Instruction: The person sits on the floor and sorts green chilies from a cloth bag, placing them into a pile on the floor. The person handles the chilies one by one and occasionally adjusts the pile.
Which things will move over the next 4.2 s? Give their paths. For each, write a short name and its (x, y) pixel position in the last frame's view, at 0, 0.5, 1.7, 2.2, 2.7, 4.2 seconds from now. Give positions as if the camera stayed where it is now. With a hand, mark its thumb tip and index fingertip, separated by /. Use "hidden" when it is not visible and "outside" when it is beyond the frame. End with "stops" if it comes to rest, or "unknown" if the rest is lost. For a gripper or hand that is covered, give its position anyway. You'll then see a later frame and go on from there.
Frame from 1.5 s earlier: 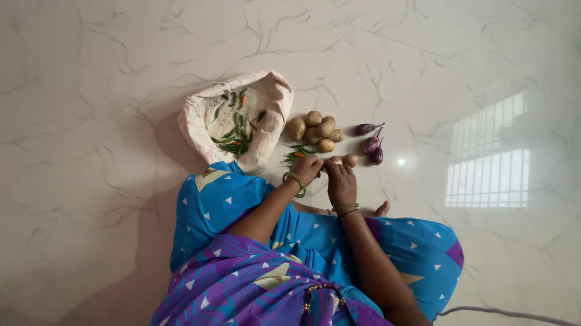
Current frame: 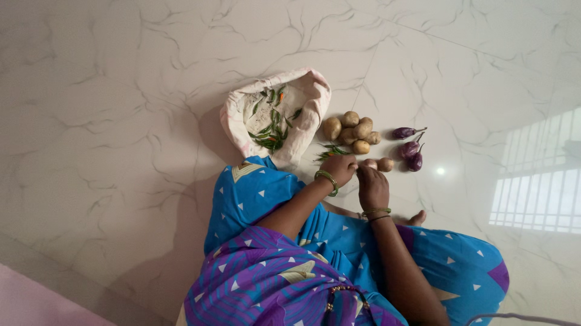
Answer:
left hand: (356, 165)/(354, 166) (357, 168)/(354, 168) (355, 164)/(352, 164) (356, 171)/(353, 171) (357, 171)/(354, 171) (333, 152)/(327, 153)

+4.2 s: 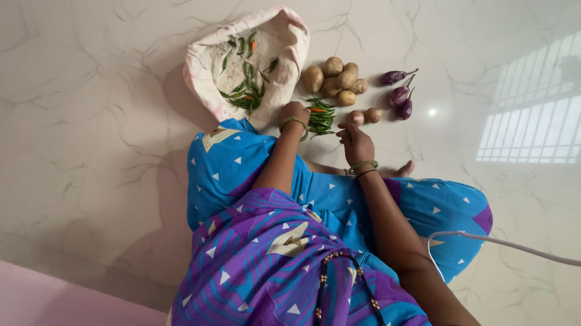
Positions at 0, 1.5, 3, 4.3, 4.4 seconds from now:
small bunch of green chilies: hidden (223, 89) (233, 65) (333, 132) (333, 132)
left hand: (309, 109)/(302, 111) (230, 88)/(230, 90) (240, 74)/(238, 74) (331, 131)/(335, 128) (331, 132)/(335, 129)
right hand: (342, 131)/(340, 126) (334, 141)/(330, 134) (335, 139)/(336, 126) (336, 133)/(339, 125) (337, 132)/(339, 126)

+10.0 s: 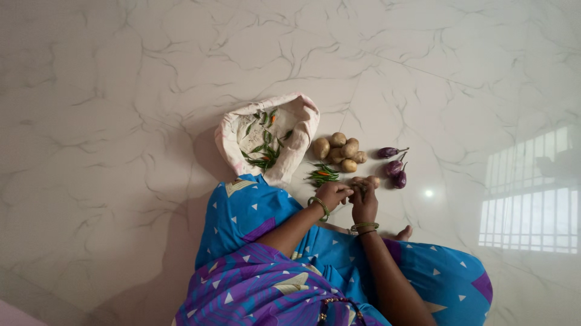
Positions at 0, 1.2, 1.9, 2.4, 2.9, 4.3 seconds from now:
right hand: (356, 188)/(358, 182) (354, 188)/(356, 183) (357, 186)/(356, 179) (351, 192)/(347, 179) (350, 193)/(352, 188) (354, 186)/(351, 180)

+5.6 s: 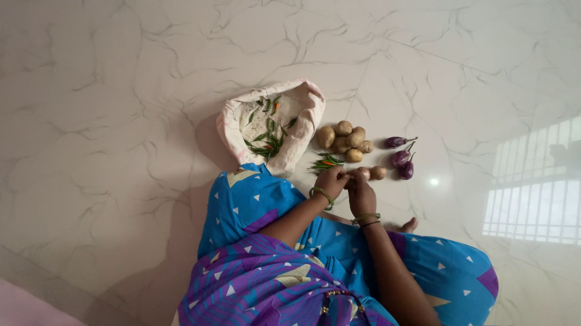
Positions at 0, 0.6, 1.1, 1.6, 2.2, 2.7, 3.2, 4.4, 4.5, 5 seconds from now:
left hand: (350, 176)/(344, 177) (345, 171)/(341, 172) (346, 172)/(343, 173) (352, 181)/(351, 181) (347, 176)/(346, 176) (347, 174)/(345, 175) (341, 166)/(338, 165) (270, 120)/(261, 119) (253, 120)/(246, 120) (257, 115)/(250, 107)
right hand: (349, 183)/(351, 172) (346, 182)/(349, 170) (351, 179)/(352, 172) (355, 176)/(349, 174) (348, 180)/(349, 169) (350, 180)/(348, 174) (351, 179)/(350, 173) (363, 175)/(358, 171) (368, 174)/(361, 171) (353, 182)/(354, 173)

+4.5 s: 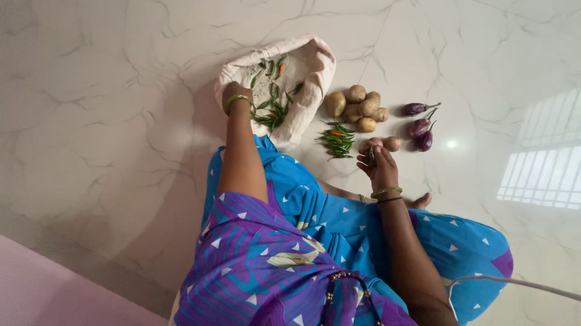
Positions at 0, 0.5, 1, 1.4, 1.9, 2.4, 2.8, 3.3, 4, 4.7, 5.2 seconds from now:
small bunch of green chilies: hidden (242, 76) (245, 67) (292, 84) (348, 145) (351, 139) (351, 138) (352, 139) (348, 136) (345, 138) (342, 144)
bunch of green chili stems: (370, 156) (363, 160) (361, 155) (348, 155) (353, 155) (354, 158) (354, 153) (357, 148) (356, 151) (360, 146) (352, 151)
left hand: (250, 88)/(243, 88) (254, 82)/(246, 73) (253, 72)/(249, 71) (291, 92)/(291, 93) (348, 149)/(346, 148) (348, 146)/(347, 145) (348, 146)/(348, 145) (349, 146)/(349, 145) (346, 143)/(346, 142) (341, 146)/(337, 147) (344, 153)/(344, 140)
right hand: (378, 148)/(370, 144) (360, 157)/(362, 147) (358, 154)/(360, 143) (353, 156)/(353, 138) (353, 154)/(355, 146) (356, 152)/(352, 148) (352, 150)/(351, 146) (354, 147)/(356, 141) (356, 151)/(355, 144) (357, 148)/(359, 140) (349, 151)/(351, 142)

